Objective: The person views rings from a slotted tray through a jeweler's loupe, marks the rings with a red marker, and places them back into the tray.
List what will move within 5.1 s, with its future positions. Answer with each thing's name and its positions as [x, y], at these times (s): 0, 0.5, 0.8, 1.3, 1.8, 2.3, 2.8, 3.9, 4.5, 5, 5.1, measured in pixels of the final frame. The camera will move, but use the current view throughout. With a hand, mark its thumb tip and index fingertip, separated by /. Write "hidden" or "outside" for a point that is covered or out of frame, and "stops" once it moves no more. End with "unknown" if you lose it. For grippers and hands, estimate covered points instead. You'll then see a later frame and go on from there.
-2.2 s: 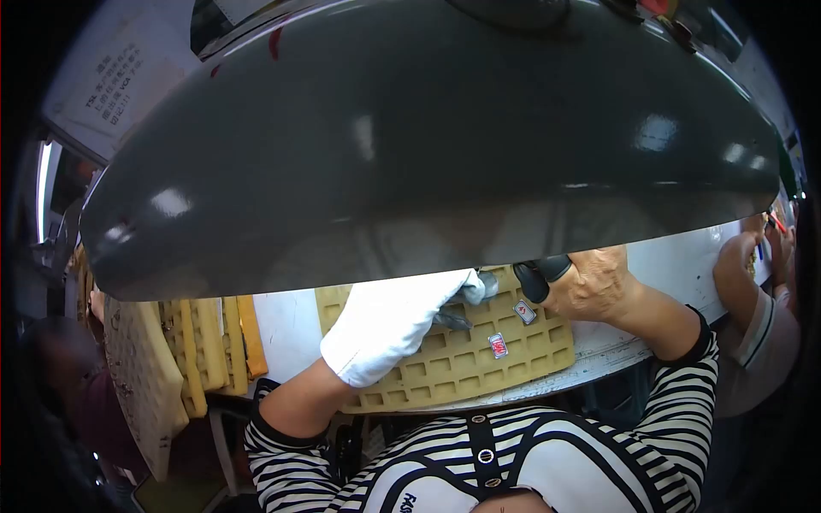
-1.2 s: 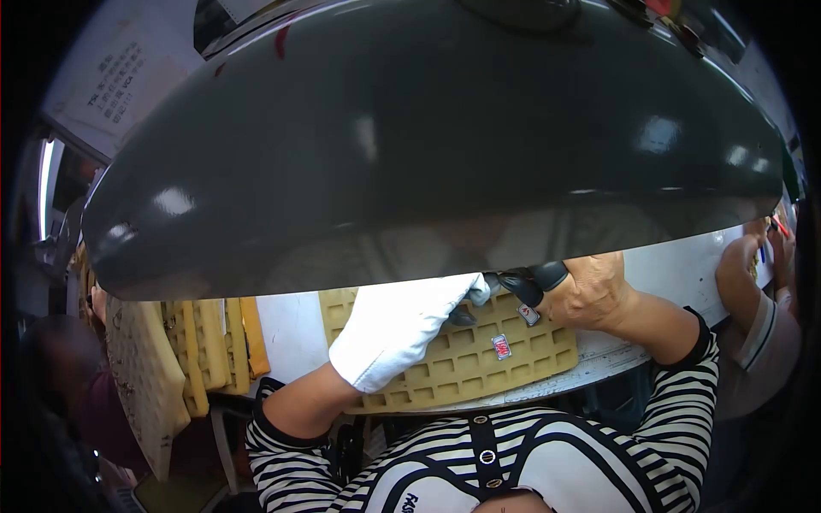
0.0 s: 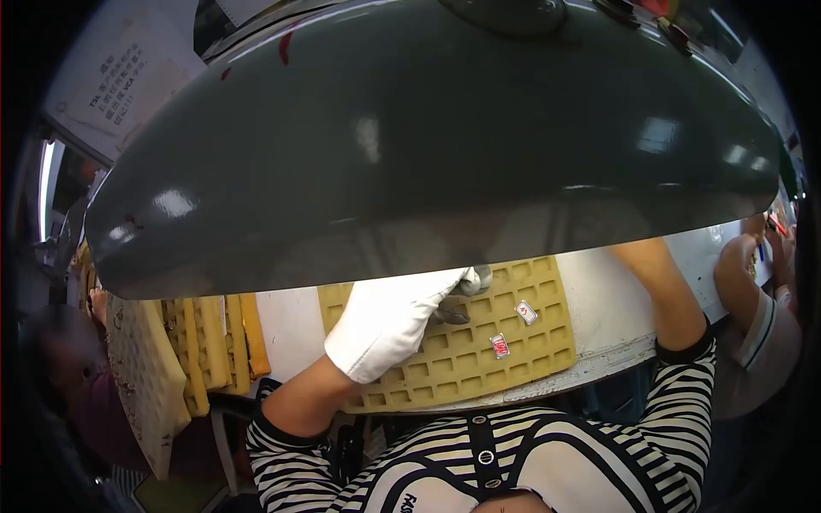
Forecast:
red-handled pliers: [542, 246] [557, 226] [566, 214] [566, 214] [566, 214] [566, 214] [566, 214] hidden hidden hidden hidden
left hand: [450, 275]/[460, 279] [458, 315]/[474, 293] [475, 289]/[484, 294] [436, 259]/[465, 242] [432, 247]/[456, 226] [371, 213]/[381, 190] [309, 197]/[315, 194] [432, 275]/[443, 295] [426, 287]/[430, 307] [450, 281]/[455, 299] [455, 282]/[460, 300]
right hand: [593, 192]/[582, 176] [553, 240]/[549, 222] [511, 297]/[493, 265] [500, 139]/[495, 136] [531, 231]/[521, 225] [487, 146]/[479, 142] [475, 247]/[468, 243] [501, 276]/[499, 272] [491, 258]/[481, 255] [486, 258]/[472, 260] [485, 268]/[471, 266]

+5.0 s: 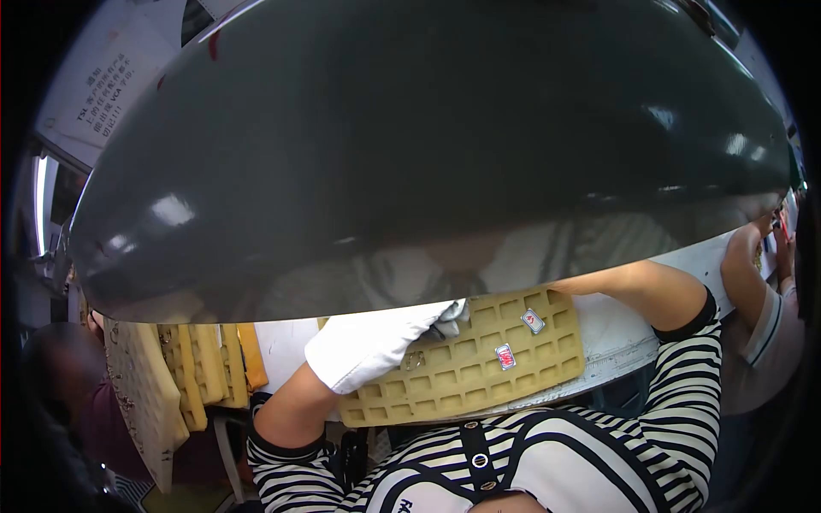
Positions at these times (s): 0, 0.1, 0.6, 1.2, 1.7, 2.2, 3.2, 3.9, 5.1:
left hand: [449, 289]/[455, 306] [453, 290]/[459, 308] [420, 286]/[430, 307] [421, 298]/[430, 291] [412, 311]/[438, 305] [417, 310]/[440, 307] [404, 333]/[426, 306] [407, 319]/[428, 289] [424, 310]/[446, 281]
right hand: [486, 261]/[471, 263] [485, 272]/[471, 269] [498, 283]/[460, 270] [501, 269]/[486, 264] [496, 274]/[485, 277] [493, 277]/[487, 283] [499, 268]/[492, 281] [495, 271]/[485, 259] [504, 265]/[465, 255]

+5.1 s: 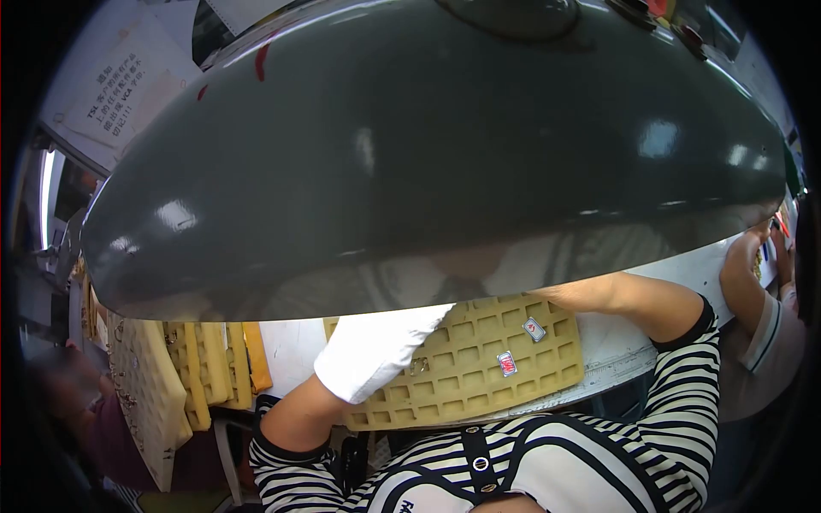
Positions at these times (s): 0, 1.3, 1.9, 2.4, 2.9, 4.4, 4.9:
left hand: [429, 317]/[451, 289] [421, 307]/[428, 302] [429, 300]/[431, 298] [428, 309]/[436, 309] [428, 318]/[432, 313] [429, 319]/[428, 306] [431, 324]/[429, 301]
right hand: [506, 274]/[469, 264] [504, 274]/[495, 270] [616, 217]/[614, 211] [593, 227]/[589, 219] [524, 320]/[524, 311] [531, 321]/[556, 315] [529, 322]/[558, 312]

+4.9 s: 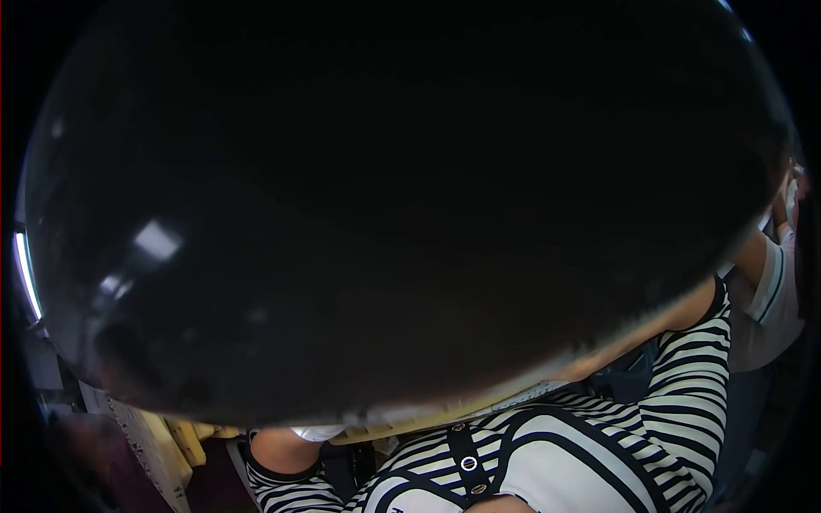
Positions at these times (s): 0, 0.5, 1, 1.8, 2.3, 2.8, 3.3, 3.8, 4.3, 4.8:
left hand: [381, 333]/[378, 306] [365, 340]/[377, 302] [387, 337]/[383, 310] [381, 337]/[378, 307] [369, 343]/[388, 320] [401, 319]/[410, 318] [421, 308]/[426, 295] [372, 293]/[391, 312] [361, 329]/[371, 320] [365, 324]/[366, 313]
right hand: [481, 331]/[512, 318] [491, 333]/[527, 322] [490, 335]/[528, 324] [484, 333]/[524, 323] [488, 333]/[529, 327] [450, 274]/[427, 267] [453, 288]/[412, 272] [481, 266]/[437, 249] [472, 329]/[470, 320] [484, 332]/[483, 315]

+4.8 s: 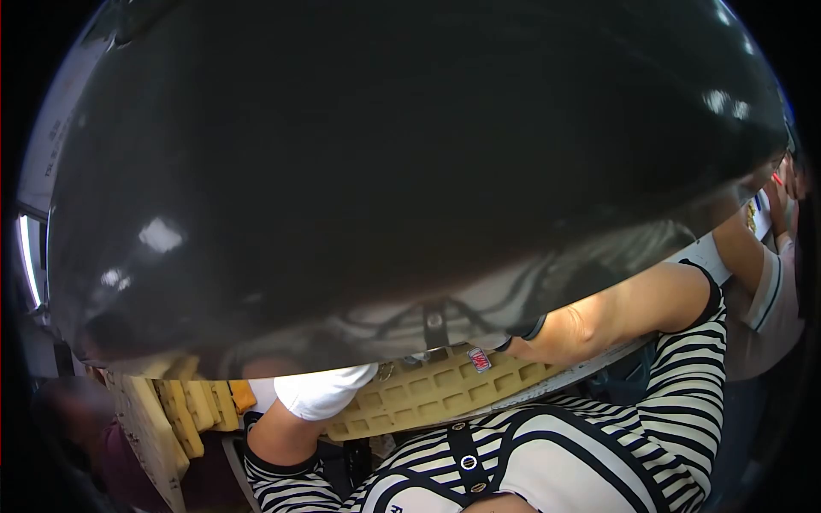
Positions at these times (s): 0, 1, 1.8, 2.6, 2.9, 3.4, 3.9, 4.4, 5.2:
thin metal ring: hidden hidden [275, 199] [258, 209] [278, 223] [324, 253] [388, 292] [394, 307] [465, 209]
left hand: [369, 321]/[370, 311] [377, 283]/[395, 288] [287, 197]/[302, 212] [263, 214]/[279, 220] [269, 221]/[282, 226] [268, 228]/[283, 232] [384, 307]/[393, 292] [386, 322]/[412, 326] [261, 369]/[267, 346]
right hand: [486, 326]/[486, 309] [520, 286]/[513, 283] [588, 279]/[600, 250] unknown

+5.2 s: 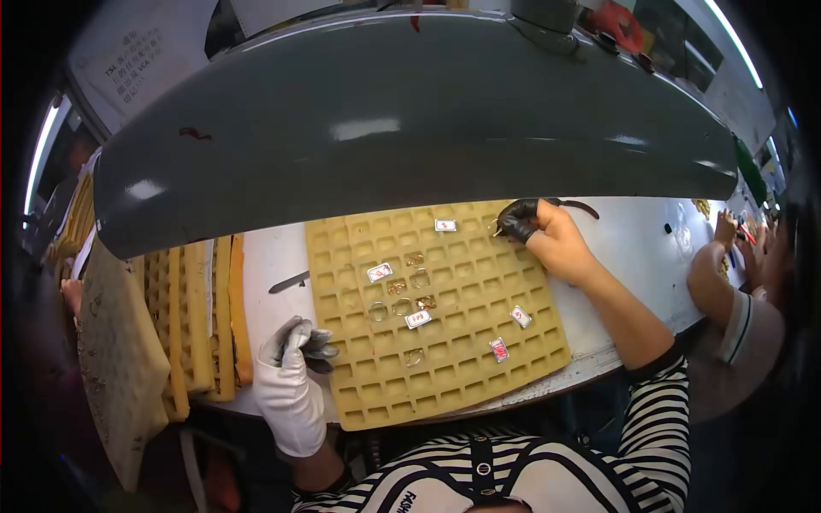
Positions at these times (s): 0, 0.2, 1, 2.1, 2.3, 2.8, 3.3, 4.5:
thin metal ring: [419, 278] [419, 278] [429, 266] hidden hidden hidden hidden [482, 265]
left hand: [291, 333]/[298, 315] [303, 329]/[308, 316] [360, 313]/[352, 302] [429, 284]/[447, 305] [442, 281]/[455, 305] [485, 275]/[490, 281] [466, 286]/[469, 294] [486, 277]/[484, 289]
right hand: [510, 225]/[501, 222] [509, 228]/[500, 225] [469, 263]/[465, 257] [510, 285]/[499, 280] [507, 296]/[489, 293] [515, 291]/[489, 271] [514, 280]/[490, 266] [501, 255]/[496, 270]

